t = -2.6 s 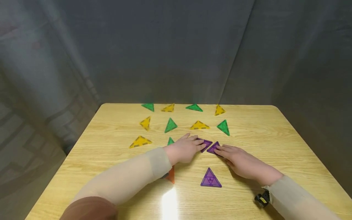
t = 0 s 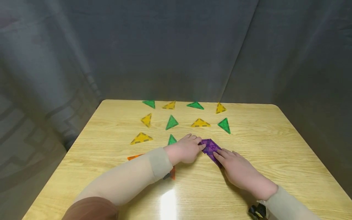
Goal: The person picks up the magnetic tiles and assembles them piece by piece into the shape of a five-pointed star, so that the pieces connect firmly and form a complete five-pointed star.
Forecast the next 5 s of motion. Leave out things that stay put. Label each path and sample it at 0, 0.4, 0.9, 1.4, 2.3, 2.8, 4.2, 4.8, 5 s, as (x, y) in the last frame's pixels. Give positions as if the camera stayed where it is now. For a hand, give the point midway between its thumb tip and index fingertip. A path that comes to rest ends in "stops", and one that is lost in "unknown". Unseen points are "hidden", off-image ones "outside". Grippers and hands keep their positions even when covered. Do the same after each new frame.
orange triangle tile: (172, 172) (172, 172) (172, 172) (172, 172) (195, 165) (200, 154) stops
orange triangle tile: (134, 158) (134, 158) (134, 158) (134, 158) (134, 158) (134, 158) (140, 164) (190, 178) (201, 174)

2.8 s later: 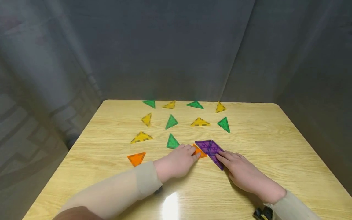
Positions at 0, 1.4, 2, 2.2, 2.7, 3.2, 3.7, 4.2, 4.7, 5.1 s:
orange triangle tile: (136, 159) (139, 161) (187, 175) (198, 171) (201, 162) (201, 160) (199, 159) (193, 158) stops
green triangle tile: (173, 142) (173, 142) (173, 142) (173, 142) (173, 142) (173, 142) (173, 142) (173, 142) (166, 145) (159, 144)
left hand: (198, 160) (136, 168) (185, 181) (197, 177) (202, 171) (204, 169) (195, 153) (138, 132) (143, 138) (144, 140)
right hand: (223, 164) (224, 164) (223, 164) (223, 164) (224, 163) (223, 161) (223, 157) (187, 140) (173, 146) (169, 147)

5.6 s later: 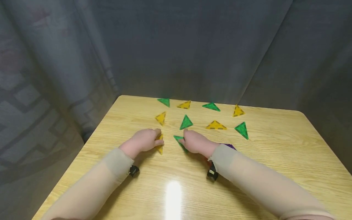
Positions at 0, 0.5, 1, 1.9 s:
yellow triangle tile: (159, 145) (161, 145) (166, 144) (167, 144)
left hand: (162, 141) (164, 147) (169, 146) (174, 125)
right hand: (183, 138) (180, 147) (176, 146) (206, 119)

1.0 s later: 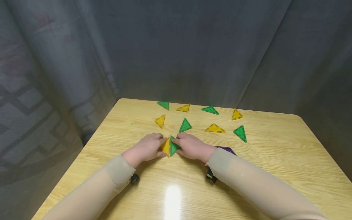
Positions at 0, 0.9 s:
left hand: (168, 148) (173, 127)
right hand: (175, 148) (205, 121)

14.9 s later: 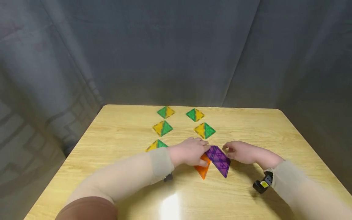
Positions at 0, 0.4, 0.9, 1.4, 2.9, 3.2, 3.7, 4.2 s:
purple triangle tile: (211, 151) (203, 156) (198, 158) (200, 158) (203, 157) (202, 156) stops
purple triangle tile: (219, 154) (211, 159) (207, 163) (207, 162) (210, 162) stops
purple triangle tile: (223, 166) (214, 173) (209, 176) stops
orange triangle tile: (205, 157) (195, 164) hidden hidden hidden hidden (190, 159) (190, 159)
orange triangle tile: (202, 169) (194, 176) (187, 178) (187, 179) (186, 179) (187, 179) (189, 173) (188, 173)
left hand: (211, 156) (202, 165) (200, 164) (200, 162) (202, 161) (202, 157) (187, 160) (186, 162)
right hand: (227, 152) (219, 161) (214, 162) (214, 161) (208, 156) (206, 158) (207, 157) (210, 158)

